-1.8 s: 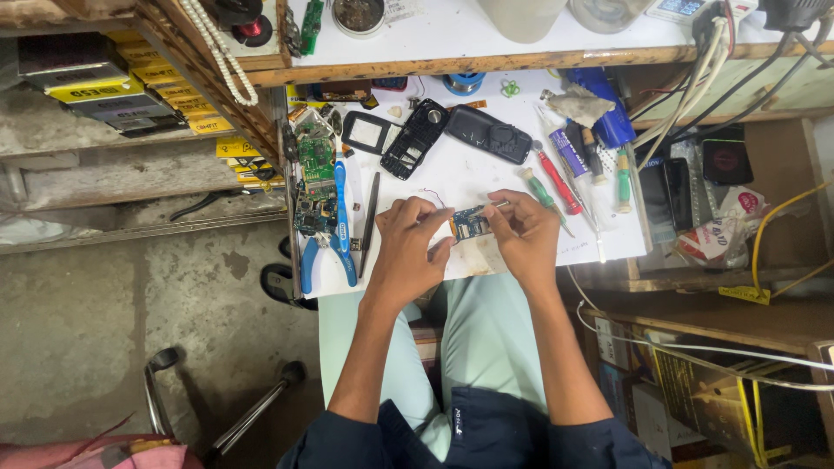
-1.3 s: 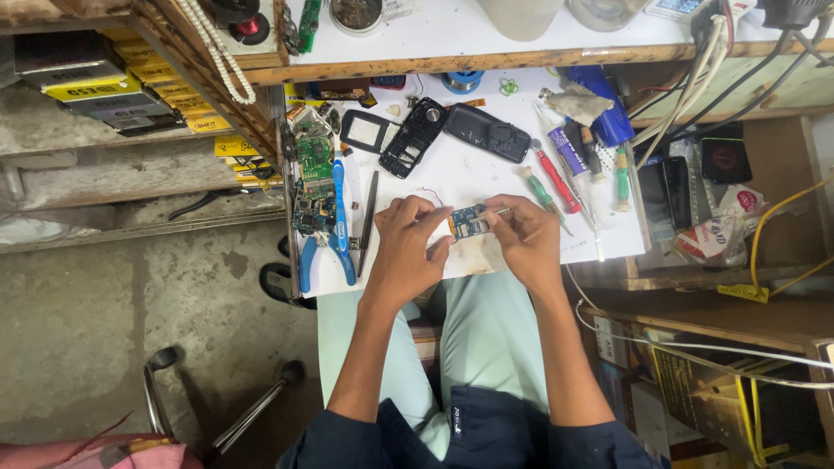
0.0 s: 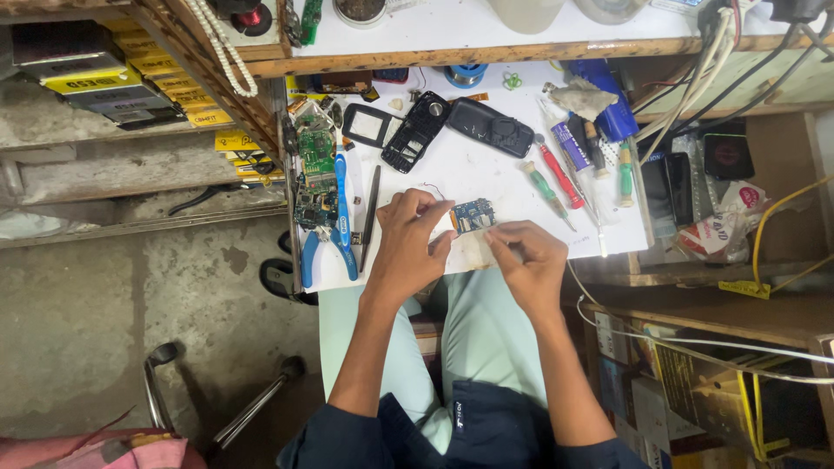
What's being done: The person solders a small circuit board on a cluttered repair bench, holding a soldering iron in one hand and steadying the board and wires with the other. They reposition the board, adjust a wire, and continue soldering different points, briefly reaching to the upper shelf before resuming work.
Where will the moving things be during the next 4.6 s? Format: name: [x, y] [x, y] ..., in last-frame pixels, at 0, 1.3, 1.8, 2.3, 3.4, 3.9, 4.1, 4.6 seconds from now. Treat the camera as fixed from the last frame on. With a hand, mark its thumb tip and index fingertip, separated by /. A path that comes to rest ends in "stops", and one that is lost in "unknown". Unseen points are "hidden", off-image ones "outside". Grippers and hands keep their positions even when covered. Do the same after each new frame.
thin metal tool: [485, 231] [471, 240] stops
right hand: [492, 238]/[493, 230] [479, 255]/[472, 245] [484, 253]/[478, 239] [484, 249]/[480, 239] [476, 250]/[481, 244] [475, 256]/[480, 252] [477, 259]/[481, 256] [479, 264]/[480, 258]

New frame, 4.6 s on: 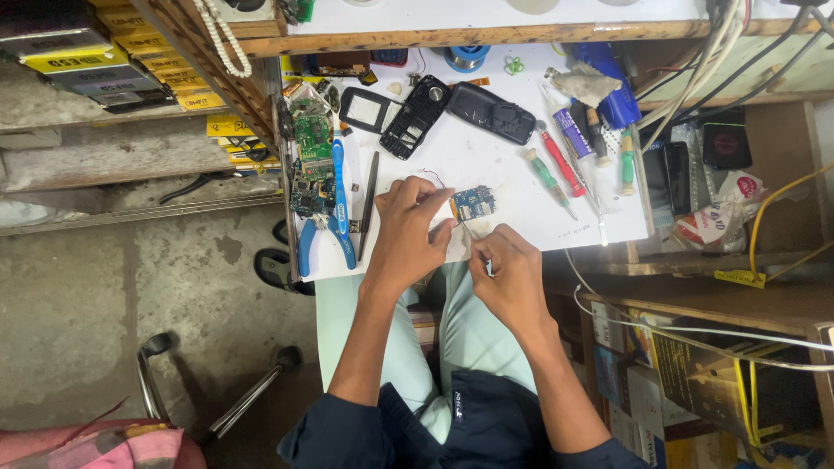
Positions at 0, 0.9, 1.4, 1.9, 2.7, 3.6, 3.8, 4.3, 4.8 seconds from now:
thin metal tool: [470, 233] [471, 232] [470, 233] [468, 231] [479, 216] [482, 214] [477, 210] [465, 126] outside
right hand: [474, 253]/[476, 247] [478, 248]/[477, 239] [471, 245]/[475, 238] [469, 241]/[472, 234] [493, 220]/[490, 213] [493, 218]/[486, 209] [491, 213]/[485, 204] [503, 191]/[505, 184] [458, 15]/[471, 23]

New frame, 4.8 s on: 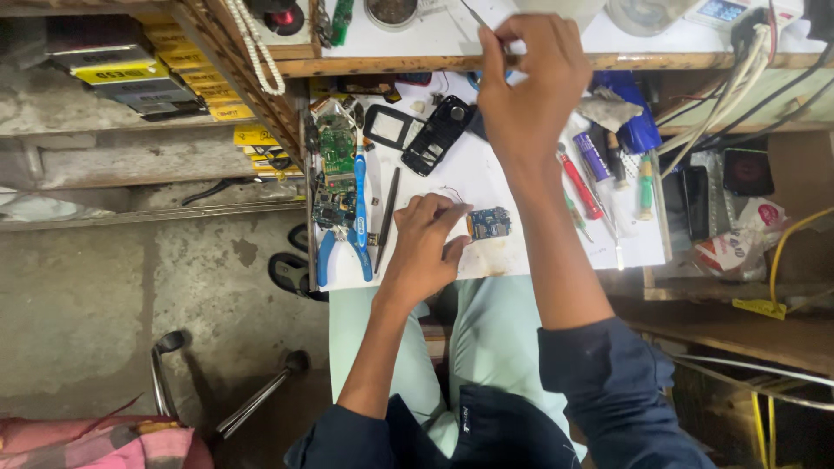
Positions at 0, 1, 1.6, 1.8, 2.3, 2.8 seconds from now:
right hand: [484, 34]/[497, 42] [594, 188]/[597, 177] [516, 236]/[525, 214] [489, 242]/[500, 200] [490, 234]/[492, 206] [561, 214]/[564, 209]

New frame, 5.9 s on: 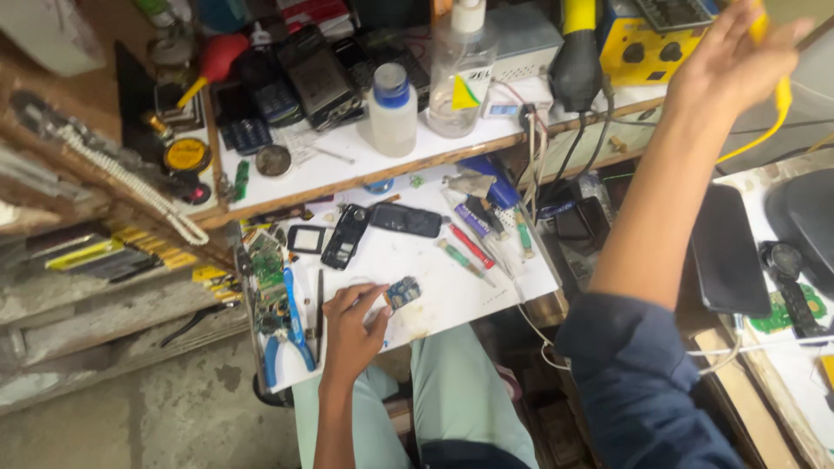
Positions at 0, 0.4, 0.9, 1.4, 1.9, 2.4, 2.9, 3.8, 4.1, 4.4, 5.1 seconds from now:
small blue circuit board: [403, 292] [412, 277] [414, 279] [415, 283] [417, 286] [413, 292] [408, 303] [405, 303] [404, 303] [412, 301] [421, 296]
yellow soldering iron: [761, 33] [654, 179] [546, 260] [525, 293] [530, 295] [471, 258] [442, 267] [438, 267] [438, 268] [460, 274] [548, 307]
left hand: [387, 311]/[386, 287] [397, 295]/[396, 271] [400, 296]/[399, 273] [402, 302]/[400, 278] [404, 307]/[402, 283] [397, 320]/[387, 303] [390, 339]/[401, 324] [397, 331]/[398, 307] [395, 333]/[399, 299] [396, 331]/[400, 299] [412, 327]/[410, 294]
right hand: [810, 6]/outside [716, 171]/[683, 173] [573, 261]/[562, 257] [555, 303]/[543, 300] [553, 301]/[535, 294] [493, 261]/[478, 257] [465, 272]/[452, 264] [465, 272]/[448, 264] [464, 273]/[447, 265] [486, 278]/[470, 270] [583, 315]/[561, 301]

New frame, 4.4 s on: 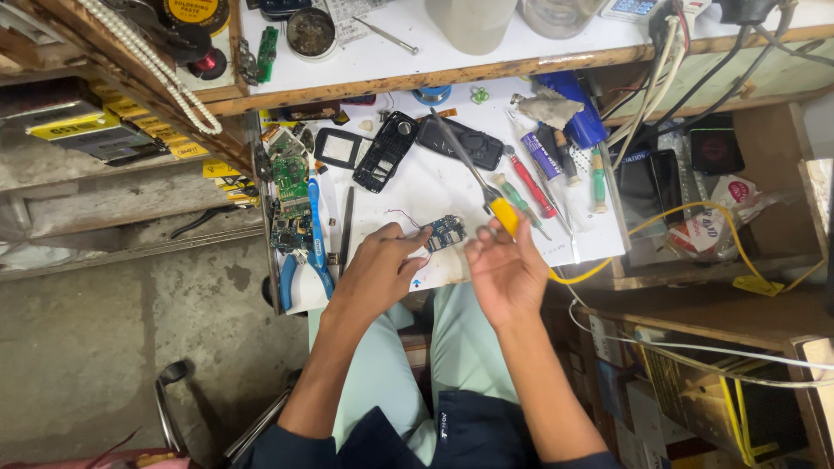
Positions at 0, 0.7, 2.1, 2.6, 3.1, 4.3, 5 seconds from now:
small blue circuit board: [444, 233] [455, 230] [470, 225] [474, 223] [478, 222] stops
yellow soldering iron: [502, 212] [594, 264] [561, 280] [561, 279] [565, 280] stops
left hand: [422, 261]/[431, 228] [439, 260]/[442, 225] [454, 256]/[456, 216] [458, 256]/[460, 218] [464, 255]/[464, 218] [468, 251]/[467, 214] [467, 248]/[466, 212]
right hand: [530, 222]/[513, 209] [632, 280]/[611, 261] [575, 295]/[565, 272] [576, 301]/[568, 273] [579, 307]/[574, 281] [589, 293]/[582, 272] [585, 292]/[580, 271]

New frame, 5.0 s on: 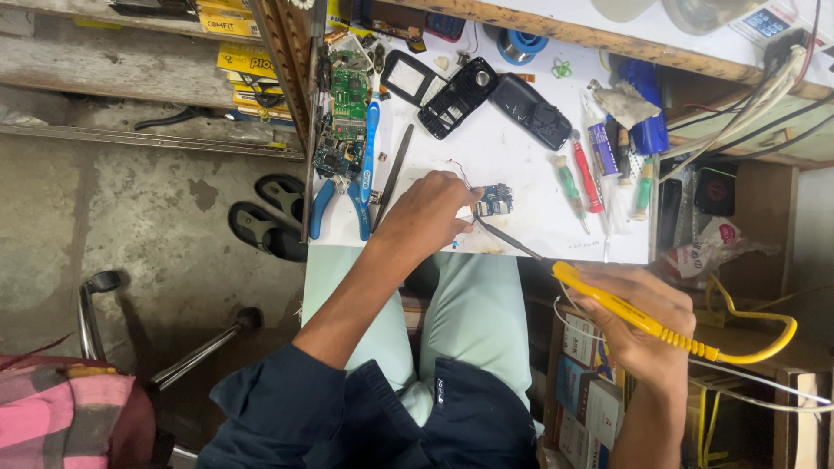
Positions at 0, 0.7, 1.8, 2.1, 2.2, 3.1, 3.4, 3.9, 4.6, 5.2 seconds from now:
small blue circuit board: [493, 201] [492, 200] [492, 200] [490, 201] [488, 202] [480, 204] stops
yellow soldering iron: [571, 276] [571, 275] [571, 276] [593, 276] [598, 276] [580, 280] [576, 280] [572, 281] [557, 286] [563, 283]
left hand: [468, 227]/[477, 192] [467, 226]/[477, 191] [467, 230]/[476, 191] [465, 218]/[476, 193] [458, 213]/[475, 188] [440, 201]/[455, 191] [424, 219]/[453, 202] [419, 220]/[447, 205] [449, 216]/[449, 196] [456, 215]/[454, 199]
right hand: [582, 295]/[584, 275] [582, 295]/[585, 275] [584, 294]/[586, 275] [607, 295]/[612, 277] [610, 295]/[617, 276] [588, 297]/[595, 284] [584, 300]/[591, 282] [580, 299]/[588, 281] [566, 306]/[572, 288] [571, 305]/[578, 286]

